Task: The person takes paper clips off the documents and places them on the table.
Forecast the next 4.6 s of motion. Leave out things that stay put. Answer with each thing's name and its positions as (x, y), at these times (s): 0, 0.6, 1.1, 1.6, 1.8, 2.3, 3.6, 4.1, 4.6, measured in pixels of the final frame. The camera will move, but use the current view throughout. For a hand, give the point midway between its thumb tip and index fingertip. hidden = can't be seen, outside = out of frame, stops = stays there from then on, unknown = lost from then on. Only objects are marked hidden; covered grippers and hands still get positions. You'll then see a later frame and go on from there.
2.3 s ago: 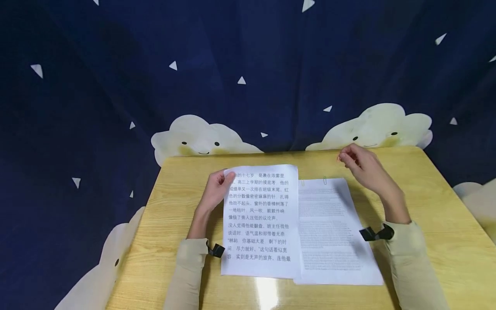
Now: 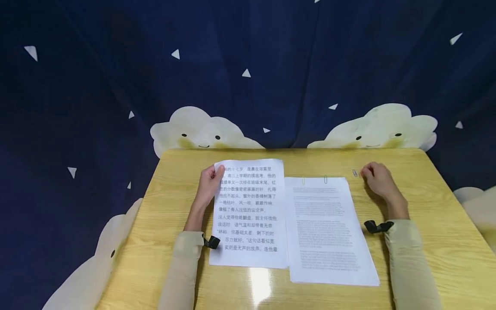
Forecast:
document with large Chinese text: (249, 211) (234, 216) stops
document with small dense text: (327, 228) (327, 228) (327, 228) (327, 228) (327, 228) (327, 228) (318, 225) (317, 222) (316, 222)
green paper clip: (325, 180) (325, 180) (325, 180) (325, 180) (325, 180) (325, 180) (324, 175) (325, 167) (326, 167)
left hand: (228, 167) (217, 172) (215, 174) (215, 168) (218, 162) (279, 173) (291, 178) (285, 178) (283, 177)
right hand: (365, 169) (364, 170) (366, 169) (367, 169) (367, 169) (364, 166) (326, 172) (329, 166) (330, 165)

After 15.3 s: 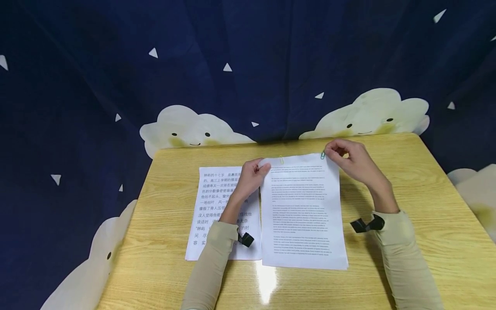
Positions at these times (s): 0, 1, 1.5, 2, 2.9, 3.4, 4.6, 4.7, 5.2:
green paper clip: (323, 155) (329, 154) (334, 153) (337, 154) (336, 162) (339, 170) (339, 176) stops
right hand: (327, 152) (333, 151) (339, 150) (341, 151) (340, 159) (340, 167) (341, 174) stops

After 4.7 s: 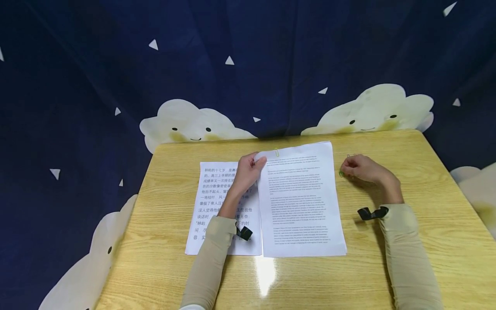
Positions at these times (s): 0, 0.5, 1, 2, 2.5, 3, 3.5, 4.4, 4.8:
document with small dense text: (300, 200) (300, 200) (300, 200) (300, 201) (301, 202) (301, 202) (301, 203) (306, 210) (307, 211)
green paper clip: (341, 173) (344, 174) (350, 173) (352, 170) (352, 170) hidden hidden hidden hidden
left hand: (270, 158) (270, 158) (270, 158) (271, 159) (272, 159) (273, 159) (275, 159) (281, 163) (284, 164)
right hand: (343, 171) (346, 171) (354, 170) (355, 153) (349, 137) (335, 139) (329, 145) (321, 154) (317, 156)

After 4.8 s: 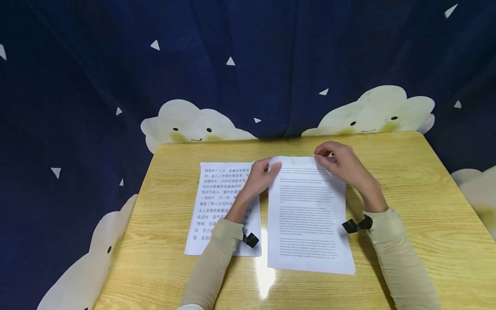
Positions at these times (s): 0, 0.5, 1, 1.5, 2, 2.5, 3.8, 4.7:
document with small dense text: (308, 213) (311, 216) (312, 219) (314, 221) stops
yellow paper clip: (294, 161) (294, 161) (299, 164) stops
left hand: (285, 165) (289, 167) (291, 169) (293, 170) stops
right hand: (317, 157) (312, 160) (307, 162) stops

